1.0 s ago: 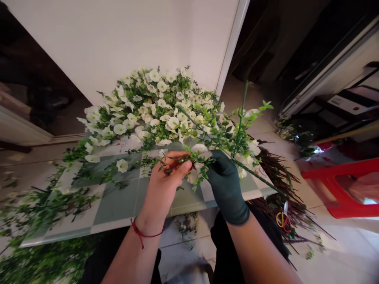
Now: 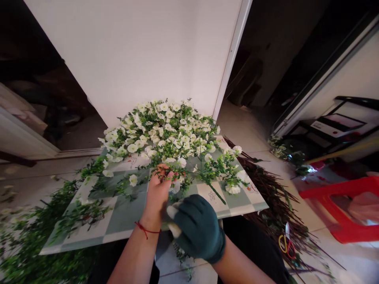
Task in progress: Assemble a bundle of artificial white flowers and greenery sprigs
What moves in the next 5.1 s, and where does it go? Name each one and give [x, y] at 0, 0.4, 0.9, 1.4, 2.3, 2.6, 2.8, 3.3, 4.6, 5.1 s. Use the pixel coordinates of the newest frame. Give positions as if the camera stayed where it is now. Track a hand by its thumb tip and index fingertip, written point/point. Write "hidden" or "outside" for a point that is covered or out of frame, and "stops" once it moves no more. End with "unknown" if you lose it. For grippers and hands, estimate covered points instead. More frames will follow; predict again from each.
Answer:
branched green stem with white flowers: [210, 172] [216, 172] [234, 176] [222, 167] [221, 163] [218, 167] [216, 167] [214, 169] [212, 168] [209, 169]
white flower sprig: [166, 174] [173, 179] [185, 183] hidden hidden hidden hidden hidden hidden hidden
small leafy flower sprig: hidden hidden hidden hidden [162, 161] [170, 166] [177, 172] [178, 174] stops
left hand: [175, 171]/[168, 171] [187, 179]/[177, 177] [200, 182]/[190, 184] [135, 167]/[127, 161] [165, 166]/[167, 161] unknown
right hand: [175, 221]/[171, 213] [207, 182]/[207, 169] [232, 185]/[234, 177] [222, 170]/[227, 168] [222, 169]/[219, 163] [209, 167]/[208, 166] [203, 166]/[206, 171] [200, 171]/[201, 170] [198, 173]/[198, 174] [197, 175]/[200, 181]

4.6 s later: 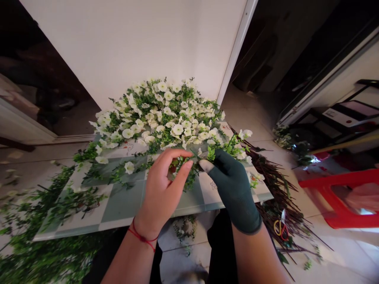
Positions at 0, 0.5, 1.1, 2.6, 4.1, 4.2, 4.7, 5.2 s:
branched green stem with white flowers: [216, 156] [213, 158] [213, 159] [214, 160] [222, 162] [222, 162] [223, 162] [224, 160]
small leafy flower sprig: [178, 163] [177, 165] [180, 164] [178, 166] [184, 168] [184, 169] [185, 169] [194, 148]
left hand: [188, 160]/[190, 159] [185, 162]/[189, 167] [187, 162]/[190, 171] [187, 162]/[190, 165] [198, 164]/[198, 172] [199, 164]/[200, 171] [199, 165]/[198, 167] [144, 151]/[149, 139]
right hand: [200, 161]/[200, 163] [199, 164]/[202, 171] [199, 165]/[201, 171] [199, 165]/[197, 170] [206, 166]/[206, 168] [206, 166]/[204, 167] [204, 168]/[204, 165] [227, 157]/[228, 151]

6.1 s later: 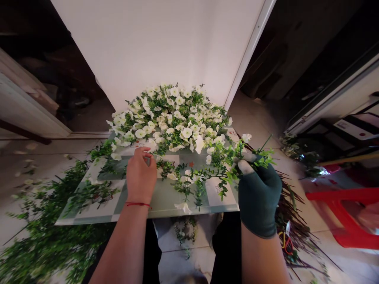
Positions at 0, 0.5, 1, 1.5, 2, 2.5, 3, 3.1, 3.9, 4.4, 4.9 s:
branched green stem with white flowers: [228, 160] [230, 160] [222, 156] [218, 156] [219, 156] [217, 161] stops
small leafy flower sprig: [205, 145] [207, 141] [194, 143] [192, 143] [190, 144] [178, 153] hidden hidden hidden hidden hidden
white flower sprig: hidden hidden [151, 134] [150, 141] [141, 149] [141, 151] [135, 161] [133, 169] [146, 154] [144, 171] [161, 175]
left hand: [151, 157]/[150, 150] [150, 156]/[150, 145] [153, 149]/[152, 132] [151, 145]/[150, 149] [138, 136]/[139, 147] [158, 154]/[141, 136] [155, 154]/[137, 159] [163, 156]/[140, 159] [165, 155]/[165, 156] [171, 159]/[162, 162] [178, 165]/[176, 165]
right hand: [238, 162]/[241, 158] [237, 161]/[239, 158] [221, 161]/[223, 156] [218, 162]/[223, 157] [216, 162]/[217, 158] [204, 165]/[203, 162] [196, 171]/[200, 173] [196, 170]/[200, 173] [192, 175]/[195, 177] [192, 175]/[195, 178] [194, 173]/[198, 178]

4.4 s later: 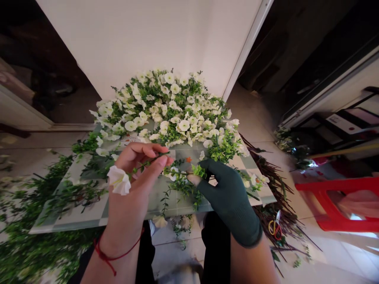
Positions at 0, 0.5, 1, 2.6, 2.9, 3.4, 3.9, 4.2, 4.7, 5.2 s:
branched green stem with white flowers: [216, 160] [217, 160] [218, 160] [223, 163] [225, 164] [226, 164] [227, 164] [226, 164] [224, 166] [223, 166]
white flower sprig: [131, 174] [154, 176] [149, 179] [157, 191] [158, 190] [166, 190] [154, 173] [154, 185] [148, 186] [159, 199]
left hand: [166, 157]/[154, 161] [174, 164]/[172, 164] [177, 168]/[169, 173] [186, 169]/[178, 177] [186, 169]/[180, 176] [186, 168]/[187, 161] [183, 164]/[178, 154] [183, 166]/[176, 155] [180, 169]/[171, 159] [184, 175]/[179, 174]
right hand: [190, 174]/[193, 178] [193, 172]/[198, 178] [198, 176]/[194, 177] [201, 179]/[199, 184] [204, 180]/[201, 183] [205, 180]/[201, 182] [207, 180]/[203, 181] [205, 181]/[203, 184] stops

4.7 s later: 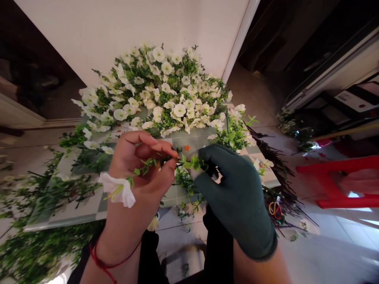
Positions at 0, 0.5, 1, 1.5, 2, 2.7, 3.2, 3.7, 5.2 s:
branched green stem with white flowers: [224, 151] [222, 152] [221, 153] [220, 157] [218, 159] [221, 157] [219, 155] [221, 155] [228, 152]
white flower sprig: [131, 180] [143, 196] [137, 203] [149, 206] [150, 203] [151, 201] [143, 196] [146, 192] [153, 188]
left hand: [172, 158]/[159, 147] [176, 164]/[168, 164] [176, 169]/[162, 171] [175, 177]/[170, 169] unknown
right hand: [203, 173]/[198, 175] [201, 171]/[200, 177] [197, 175]/[194, 181] [202, 178]/[203, 184] [203, 182]/[204, 187] [204, 176]/[204, 182] [200, 174]/[198, 177] [201, 172]/[195, 175] [203, 169]/[202, 172]

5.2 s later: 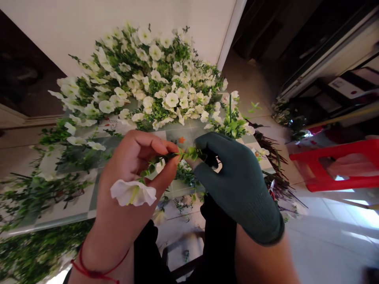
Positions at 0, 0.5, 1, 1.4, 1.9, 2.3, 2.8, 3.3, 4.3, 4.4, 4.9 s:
branched green stem with white flowers: [224, 140] [221, 140] [222, 141] [222, 141] [224, 136] [216, 132] [234, 129] [232, 126] [219, 125] stops
white flower sprig: [142, 183] [141, 186] [144, 184] [151, 184] [141, 163] [183, 131] [258, 123] [253, 126] [196, 128] stops
white flower sprig: hidden hidden hidden hidden hidden hidden hidden [156, 126] [100, 99] [102, 99] [120, 109]
left hand: [172, 157]/[163, 155] [172, 158]/[162, 159] [176, 161]/[165, 156] [177, 160]/[172, 157] [175, 153]/[161, 122] [120, 136]/[111, 123] [128, 131]/[131, 126] [162, 127]/[160, 121] [128, 105]/[92, 104] [136, 110]/[92, 104] [125, 105]/[140, 111]
right hand: [198, 160]/[197, 163] [195, 162]/[196, 162] [196, 161]/[200, 167] [196, 159]/[201, 164] [196, 152]/[199, 155] [213, 134]/[215, 136] [256, 120]/[260, 121] [246, 124]/[249, 121] [218, 128]/[220, 130] stops

